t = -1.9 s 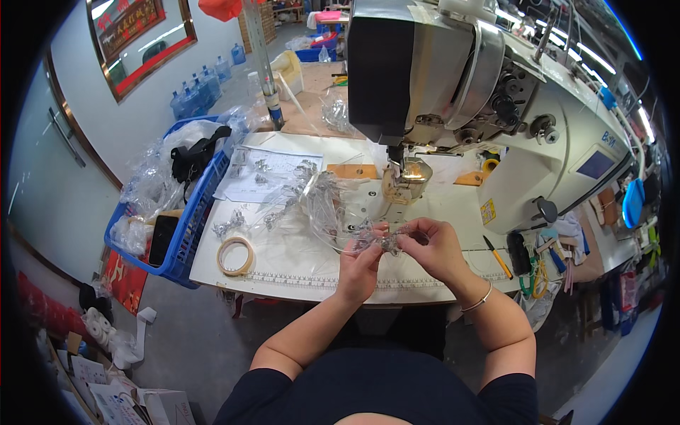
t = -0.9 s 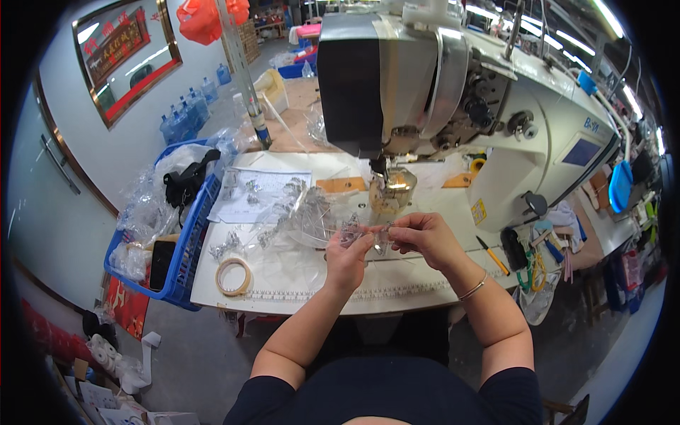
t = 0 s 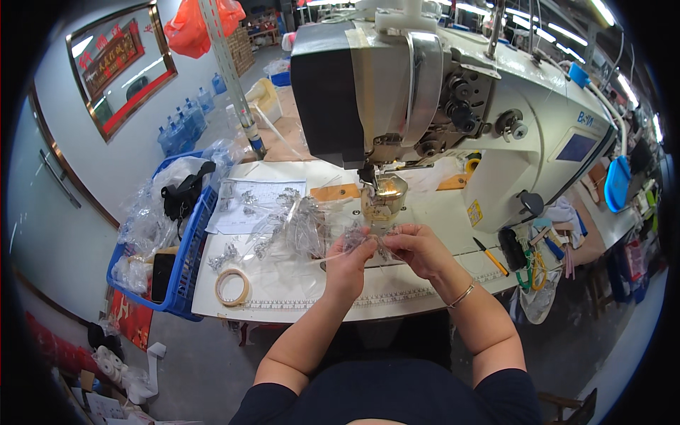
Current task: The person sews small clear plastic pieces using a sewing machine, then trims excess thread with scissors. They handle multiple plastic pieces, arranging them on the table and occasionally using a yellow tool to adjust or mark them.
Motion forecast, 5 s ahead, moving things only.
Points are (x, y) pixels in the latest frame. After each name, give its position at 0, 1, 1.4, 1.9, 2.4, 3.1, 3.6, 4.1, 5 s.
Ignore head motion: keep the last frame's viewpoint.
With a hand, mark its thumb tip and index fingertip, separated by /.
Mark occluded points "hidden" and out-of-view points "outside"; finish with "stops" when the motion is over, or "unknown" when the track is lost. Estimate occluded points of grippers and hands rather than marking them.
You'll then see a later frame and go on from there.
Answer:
clear plastic strap piece with silver rhinestones: (370, 240) (372, 196) (373, 196) (371, 195) (371, 193) (372, 194) (332, 272) (347, 276) (368, 271)
thread snips with green and blue handles: hidden (430, 250) (430, 250) (430, 250) (430, 250) (430, 250) (444, 256) (383, 273) (411, 260)
left hand: (372, 242)/(366, 228) (375, 190)/(367, 187) (378, 196)/(365, 191) (374, 189)/(363, 183) (371, 193)/(368, 182) (370, 190)/(362, 178) (340, 285)/(332, 269) (352, 288)/(343, 273) (358, 283)/(364, 269)
right hand: (387, 237)/(387, 240) (391, 184)/(399, 190) (394, 182)/(400, 191) (390, 181)/(402, 197) (393, 177)/(408, 196) (391, 180)/(408, 198) (449, 263)/(447, 253) (384, 281)/(383, 257) (393, 273)/(389, 266)

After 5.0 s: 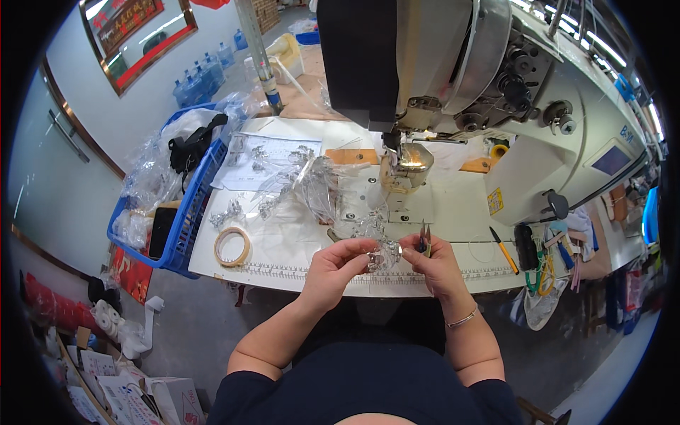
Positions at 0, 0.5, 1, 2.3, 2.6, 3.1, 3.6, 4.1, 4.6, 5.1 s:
clear plastic strap piece with silver rhinestones: (378, 246) (371, 245) (384, 251) (380, 254) (371, 254) (388, 262) (378, 267) (387, 259) (386, 264) (385, 268)
thread snips with green and blue handles: (425, 241) (418, 277) (410, 270) (408, 263) (444, 248) (474, 249) stops
left hand: (365, 258)/(374, 244) (362, 257)/(362, 235) (372, 266)/(371, 240) (367, 267)/(360, 242) (371, 259)/(375, 249) (387, 266)/(394, 258) (364, 228)/(382, 256) (383, 274)/(383, 259) (381, 274)/(384, 266) (379, 279)/(380, 266)
right hand: (403, 252)/(400, 244) (409, 281)/(418, 262) (400, 268)/(406, 255) (387, 272)/(390, 266) (423, 246)/(424, 239) (417, 263)/(425, 225) (394, 267)/(405, 258) (389, 270)/(398, 258) (398, 262)/(394, 257) (398, 262)/(397, 260)

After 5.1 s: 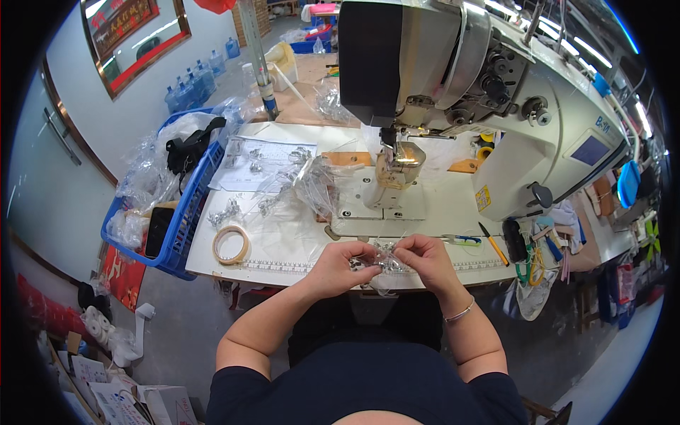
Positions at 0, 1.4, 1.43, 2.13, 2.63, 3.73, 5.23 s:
clear plastic strap piece with silver rhinestones: (382, 260) (399, 248) (399, 251) (389, 261) (391, 260) (380, 169) (364, 249)
left hand: (378, 270)/(378, 259) (378, 246)/(385, 238) (378, 246)/(386, 238) (381, 243)/(384, 240) (396, 269)/(403, 226) (379, 159)/(379, 148) (373, 242)/(370, 228)
right hand: (395, 254)/(393, 252) (399, 269)/(409, 255) (398, 267)/(407, 252) (397, 235)/(397, 239) (407, 253)/(407, 247) (405, 164)/(410, 163) (381, 241)/(382, 233)

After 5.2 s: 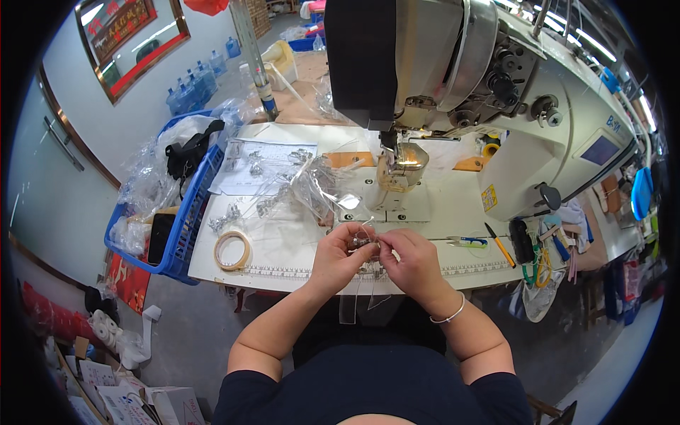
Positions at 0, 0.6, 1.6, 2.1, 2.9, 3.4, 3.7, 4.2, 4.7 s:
clear plastic strap piece with silver rhinestones: (367, 255) (367, 257) (372, 255) (373, 257) (369, 261) (367, 262) (368, 262) (371, 265) (372, 272)
left hand: (375, 247)/(373, 233) (373, 246)/(370, 232) (375, 254)/(373, 240) (373, 250)/(369, 237) (376, 252)/(370, 240) (376, 253)/(369, 240) (371, 251)/(366, 238) (377, 256)/(372, 242) (372, 267)/(369, 248)
right hand: (383, 246)/(384, 238) (387, 246)/(388, 240) (388, 247)/(389, 229) (391, 245)/(399, 222) (384, 252)/(392, 238) (384, 252)/(388, 243) (390, 252)/(400, 239) (390, 251)/(402, 243) (407, 235)/(416, 228)

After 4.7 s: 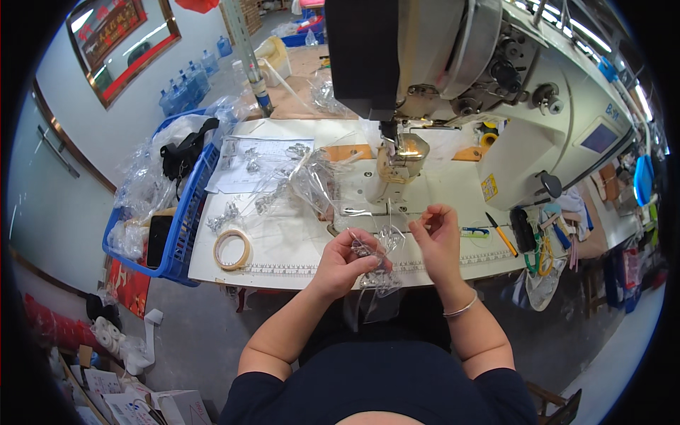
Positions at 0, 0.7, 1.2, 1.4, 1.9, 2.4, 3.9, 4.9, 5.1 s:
clear plastic strap piece with silver rhinestones: (375, 266) (386, 254) (390, 263) (392, 262) (393, 257) (391, 255) (394, 269) (390, 279) (390, 279)
left hand: (375, 260)/(371, 241) (383, 258)/(377, 230) (391, 264)/(389, 245) (393, 264)/(392, 245) (391, 259)/(386, 235) (390, 252)/(384, 234) (397, 269)/(392, 237) (394, 272)/(391, 267) (394, 270)/(392, 266)
right hand: (409, 226)/(418, 218) (402, 242)/(402, 235) (407, 240)/(405, 240) (416, 246)/(406, 243) (411, 246)/(407, 245) (419, 245)/(411, 243) (404, 270)/(403, 260) (408, 252)/(400, 263) (412, 246)/(403, 259)

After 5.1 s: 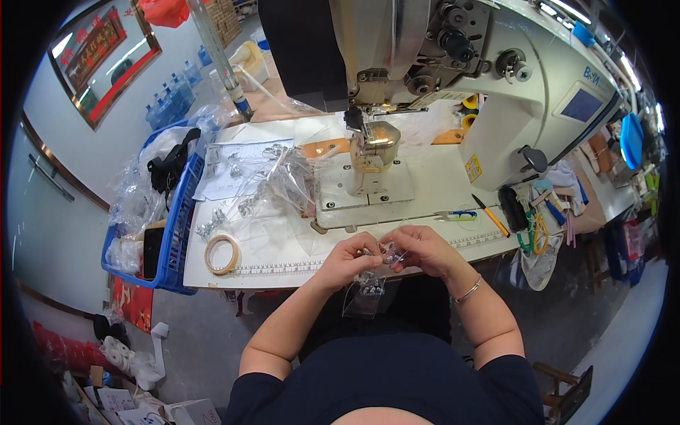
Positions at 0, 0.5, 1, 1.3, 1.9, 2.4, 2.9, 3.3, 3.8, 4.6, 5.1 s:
clear plastic strap piece with silver rhinestones: (376, 270) (381, 255) (359, 176) (357, 155) (360, 153) (359, 153) (361, 153) (359, 154) (257, 157) (349, 262) (358, 263)
thread snips with green and blue handles: (457, 216) (457, 216) (457, 216) (457, 216) (457, 216) (457, 216) (457, 216) (457, 216) (455, 217) (365, 266) (367, 269)
left hand: (380, 260)/(377, 257) (385, 249)/(385, 238) (356, 170)/(358, 150) (359, 145)/(361, 130) (350, 145)/(360, 124) unknown
right hand: (395, 235)/(388, 249) (394, 233)/(397, 233) (379, 169)/(387, 168) (380, 145)/(389, 144) (384, 140)/(387, 138) (387, 143)/(389, 141) (387, 140)/(392, 137) (387, 135)/(386, 135) (469, 227)/(467, 214) (387, 267)/(377, 249) (387, 271)/(379, 256)

